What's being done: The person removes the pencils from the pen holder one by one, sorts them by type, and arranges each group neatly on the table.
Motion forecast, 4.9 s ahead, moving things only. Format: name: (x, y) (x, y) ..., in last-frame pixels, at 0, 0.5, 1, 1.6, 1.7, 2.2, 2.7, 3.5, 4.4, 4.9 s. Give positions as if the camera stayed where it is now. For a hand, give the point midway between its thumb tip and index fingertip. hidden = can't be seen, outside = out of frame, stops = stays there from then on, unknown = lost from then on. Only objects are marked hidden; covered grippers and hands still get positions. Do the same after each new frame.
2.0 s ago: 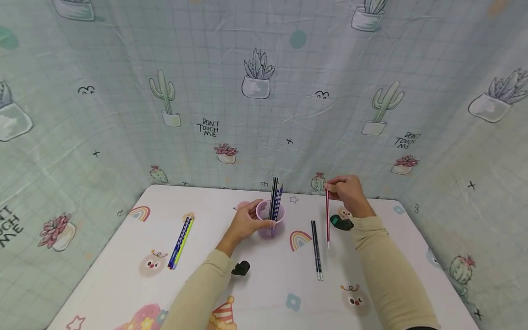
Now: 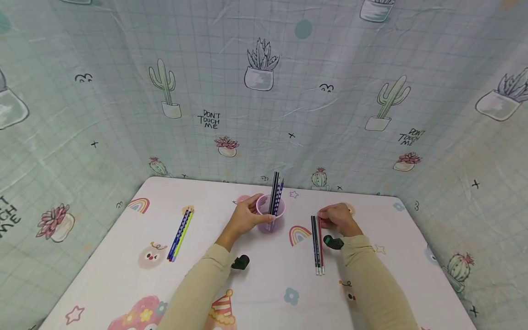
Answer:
blue dotted pencil: (280, 199) (280, 199) (280, 199) (280, 199) (280, 199) (280, 199) (280, 199) (279, 197) (274, 185) (264, 184)
left hand: (267, 206) (267, 206) (267, 206) (267, 206) (267, 206) (267, 205) (268, 206) (280, 192) (275, 175) (264, 170)
right hand: (318, 214) (317, 216) (317, 218) (318, 215) (316, 214) (292, 213) (275, 213) (267, 216) stops

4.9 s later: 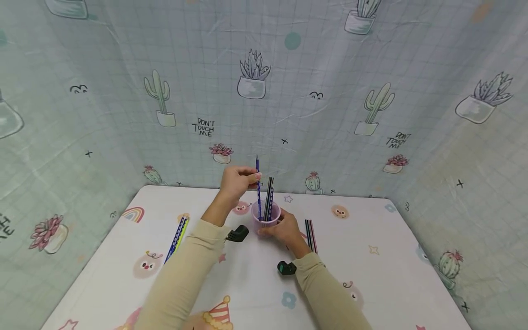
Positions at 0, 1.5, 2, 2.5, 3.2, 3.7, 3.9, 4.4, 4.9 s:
blue dotted pencil: (258, 188) (216, 217) (209, 223) (200, 229) (187, 235) (183, 237) (181, 238) stops
left hand: (258, 174) (219, 201) (212, 208) (203, 214) (190, 221) (186, 224) (185, 226) (182, 229) (183, 231)

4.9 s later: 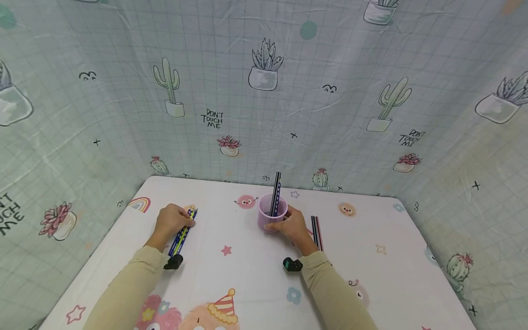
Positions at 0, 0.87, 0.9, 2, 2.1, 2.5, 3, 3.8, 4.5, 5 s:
left hand: (189, 223) (206, 212) (207, 212) (231, 208) (235, 207) (249, 205) (263, 204) (270, 206) stops
right hand: (268, 217) (269, 218) (269, 217) (269, 217) (269, 217) (269, 217) (269, 217) (277, 217) (284, 173) (275, 175)

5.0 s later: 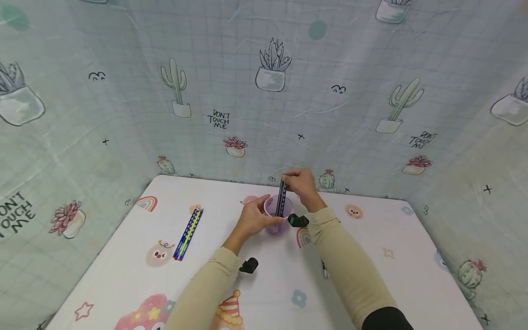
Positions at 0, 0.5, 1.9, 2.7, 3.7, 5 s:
dark striped pencil: (282, 196) (291, 184) (341, 205) (343, 223) (340, 244) (338, 248)
right hand: (281, 176) (295, 156) (338, 171) (335, 193) (330, 213) (327, 220)

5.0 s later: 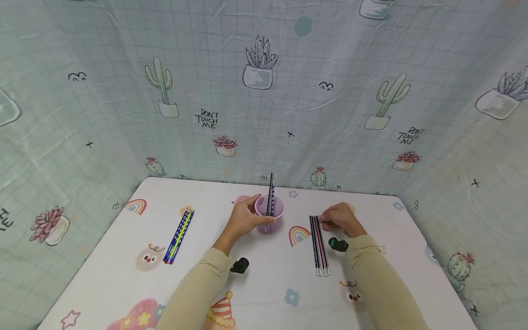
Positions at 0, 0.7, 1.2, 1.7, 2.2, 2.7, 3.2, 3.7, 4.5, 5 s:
left hand: (266, 208) (266, 207) (266, 208) (266, 208) (266, 208) (263, 194) (275, 196) (279, 193) (269, 181) (265, 177)
right hand: (319, 218) (307, 209) (295, 209) (277, 212) (268, 213) stops

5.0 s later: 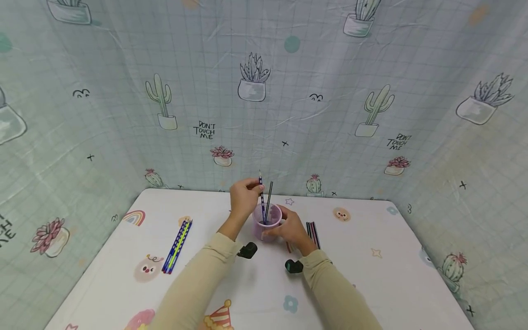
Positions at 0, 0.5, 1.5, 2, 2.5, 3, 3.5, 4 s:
blue and white patterned pencil: (262, 201) (256, 196) (234, 202) (225, 209) (217, 214) (210, 221) (201, 226) (195, 232)
left hand: (261, 184) (253, 180) (232, 184) (224, 191) (216, 197) (210, 203) (202, 208) (196, 216)

